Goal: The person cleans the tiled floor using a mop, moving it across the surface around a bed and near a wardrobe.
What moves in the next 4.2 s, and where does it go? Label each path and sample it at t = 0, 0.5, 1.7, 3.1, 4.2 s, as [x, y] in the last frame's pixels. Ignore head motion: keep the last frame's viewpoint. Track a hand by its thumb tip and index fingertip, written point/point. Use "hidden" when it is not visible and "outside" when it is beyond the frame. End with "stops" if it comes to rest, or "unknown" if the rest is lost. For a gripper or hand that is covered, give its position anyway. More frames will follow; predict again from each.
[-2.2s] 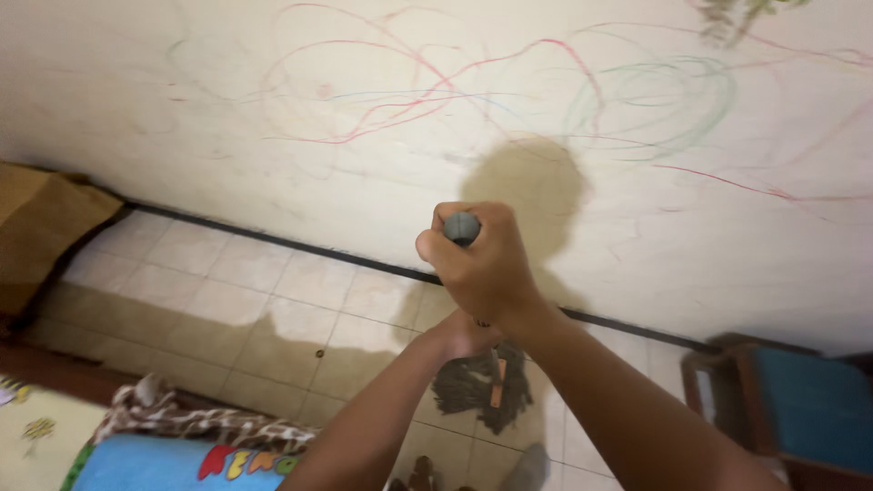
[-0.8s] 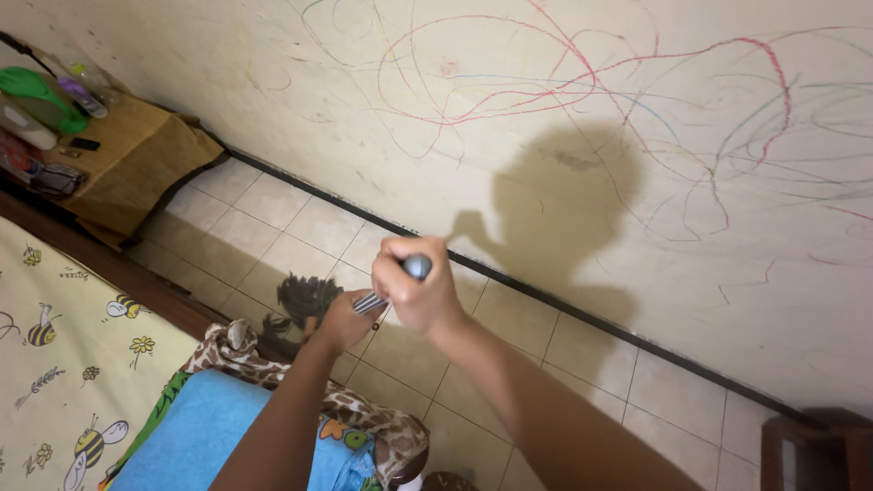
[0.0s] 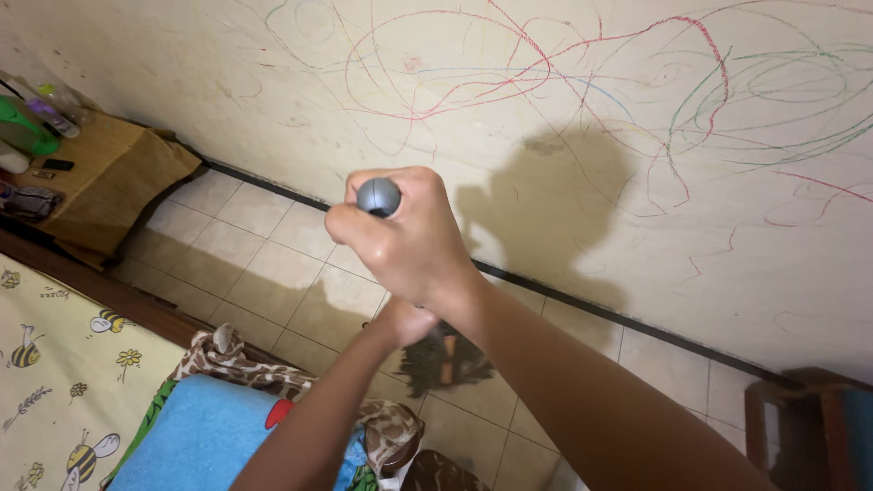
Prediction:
grey string mop with striped handle: [439, 331] [351, 322] [387, 319] [558, 304] [859, 407]
left hand: [465, 297]/[470, 273] [373, 320]/[373, 314] [401, 327]/[401, 330] [565, 323]/[559, 319] [813, 420]/[810, 411]
right hand: [344, 216]/[380, 240] [355, 286]/[361, 306] [391, 272]/[398, 290] [592, 232]/[610, 257] outside

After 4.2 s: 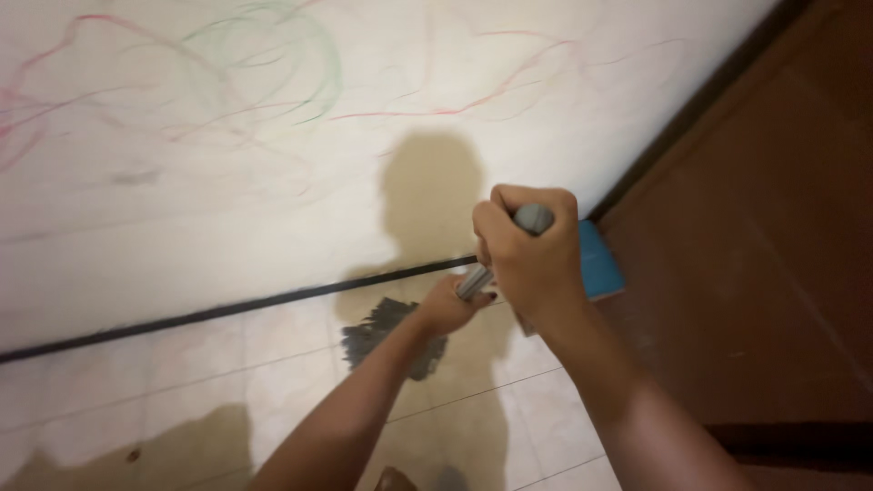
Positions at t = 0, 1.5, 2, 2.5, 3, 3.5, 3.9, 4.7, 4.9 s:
grey string mop with striped handle: [469, 285] [515, 273] [533, 347] [406, 363] [318, 440] [454, 416] outside [413, 440] [462, 431]
left hand: [493, 297]/[494, 290] [516, 291]/[500, 292] [548, 308]/[552, 287] [422, 359]/[411, 369] [334, 411]/[329, 418] [479, 385]/[468, 394] [505, 399]/[505, 390] [414, 419]/[403, 426] [462, 412]/[446, 420]
right hand: [485, 214]/[503, 246] [559, 187]/[570, 222] [499, 254]/[523, 272] [393, 312]/[406, 334] [326, 448]/[351, 475] [442, 412]/[475, 455] [413, 469]/[451, 489] [460, 424]/[480, 465] [514, 406]/[532, 452]

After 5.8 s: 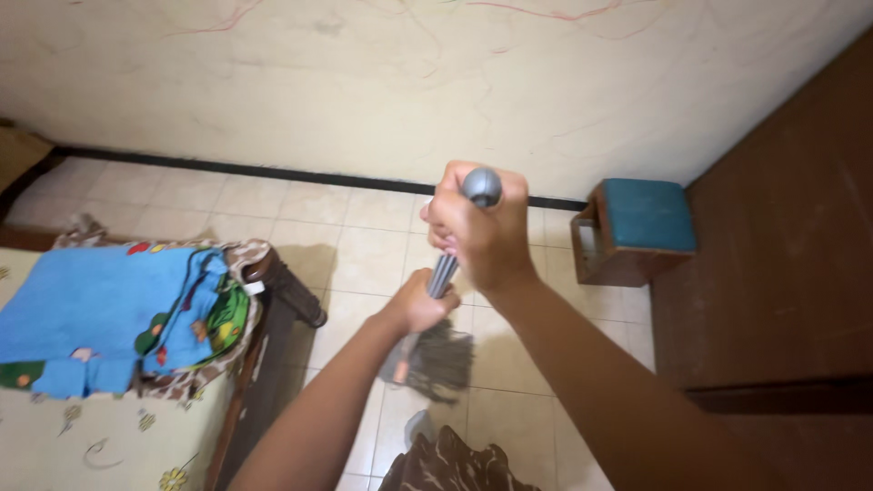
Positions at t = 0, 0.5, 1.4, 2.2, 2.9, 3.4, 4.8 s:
grey string mop with striped handle: [441, 281] [416, 306] [596, 354] [551, 303] [759, 375] [722, 333] [755, 369]
left hand: [454, 300]/[437, 312] [431, 319]/[420, 325] [618, 317]/[606, 323] [538, 304]/[541, 292] [741, 391]/[729, 380] [690, 347]/[682, 342] [727, 384]/[727, 356]
right hand: [443, 202]/[456, 224] [455, 255]/[473, 277] [566, 268]/[588, 280] [643, 280]/[641, 313] outside [850, 303]/[837, 338] [816, 385]/[809, 405]

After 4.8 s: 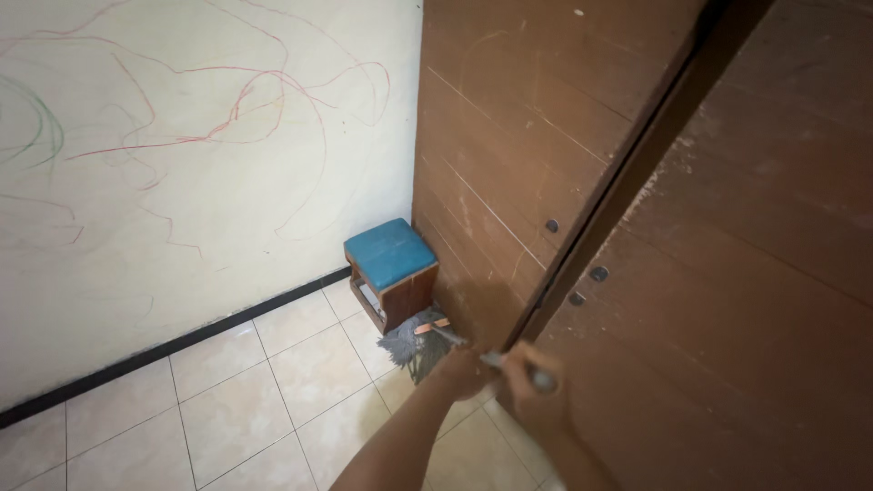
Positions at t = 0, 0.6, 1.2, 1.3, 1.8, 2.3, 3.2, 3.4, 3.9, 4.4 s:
grey string mop with striped handle: [490, 359] [535, 340] [495, 342] [495, 345] [379, 360] [222, 483] outside outside outside outside
left hand: [496, 374]/[489, 349] [550, 362]/[523, 349] [512, 354]/[498, 343] [516, 348]/[506, 349] [401, 366]/[392, 378] [279, 478]/[261, 482] [404, 457]/[406, 429] [377, 476]/[377, 443] outside outside
right hand: [502, 359]/[505, 377] [547, 280]/[556, 309] [505, 334]/[512, 353] [505, 323]/[509, 343] [380, 299]/[403, 324] [225, 419]/[249, 441] outside outside outside outside

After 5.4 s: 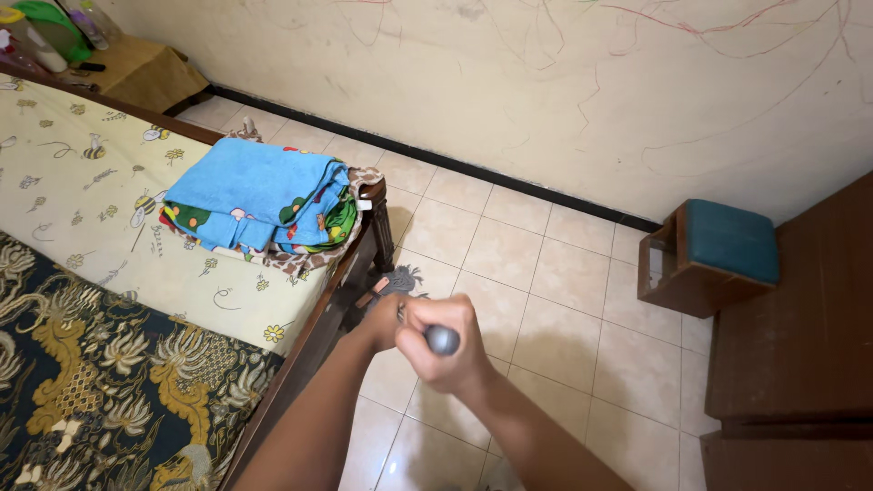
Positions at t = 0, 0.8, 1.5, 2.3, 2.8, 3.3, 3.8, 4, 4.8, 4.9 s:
grey string mop with striped handle: [402, 314] [386, 307] [420, 322] [553, 330] [653, 446] [650, 361] [498, 343] [513, 342] [622, 412] [630, 402]
left hand: [423, 329]/[425, 318] [404, 317]/[390, 326] [442, 331]/[429, 337] [556, 326]/[551, 338] [684, 373]/[687, 380] [629, 372]/[609, 371] [490, 343]/[482, 346] [509, 346]/[491, 349] [636, 357]/[642, 356] [629, 368]/[632, 363]
right hand: [408, 324]/[431, 338] [387, 262]/[399, 289] [418, 264]/[447, 293] [615, 297]/[633, 335] [675, 337]/[704, 376] [737, 288]/[759, 326] [556, 342]/[565, 367] [577, 328]/[583, 358] [620, 300]/[643, 332] [640, 289]/[668, 319]

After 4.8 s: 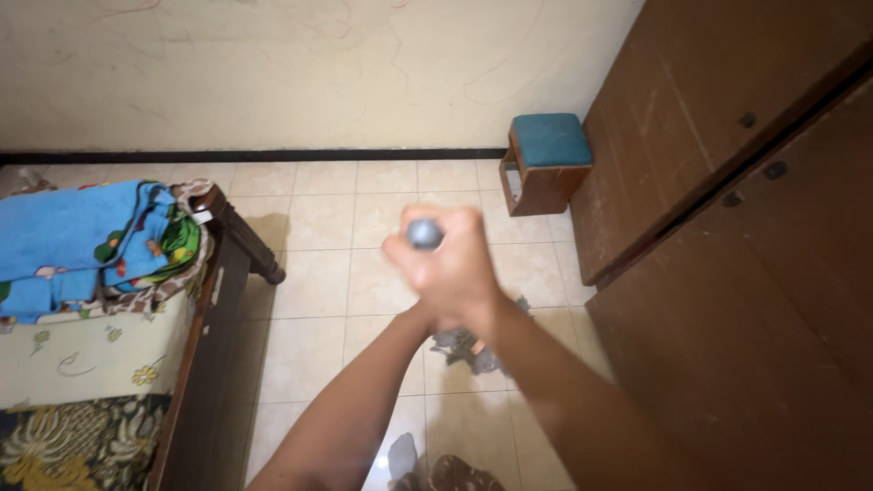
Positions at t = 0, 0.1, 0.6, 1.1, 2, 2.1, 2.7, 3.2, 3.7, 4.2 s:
grey string mop with striped handle: [464, 338] [467, 327] [371, 324] [482, 322] [622, 407] [608, 355] [402, 397] [317, 453] [246, 484] [220, 477]
left hand: [487, 287]/[494, 284] [483, 298]/[487, 294] [381, 334]/[369, 342] [485, 336]/[468, 340] [650, 362]/[649, 350] [629, 358]/[617, 345] [419, 381]/[396, 392] [351, 427]/[339, 441] [298, 443]/[292, 436] [267, 438]/[269, 448]
right hand: [394, 243]/[418, 263] [404, 227]/[429, 245] [382, 279]/[405, 300] [531, 259]/[540, 290] [601, 316]/[622, 339] [612, 301]/[634, 326] [438, 385]/[449, 410] [292, 447]/[320, 480] outside [162, 477]/outside

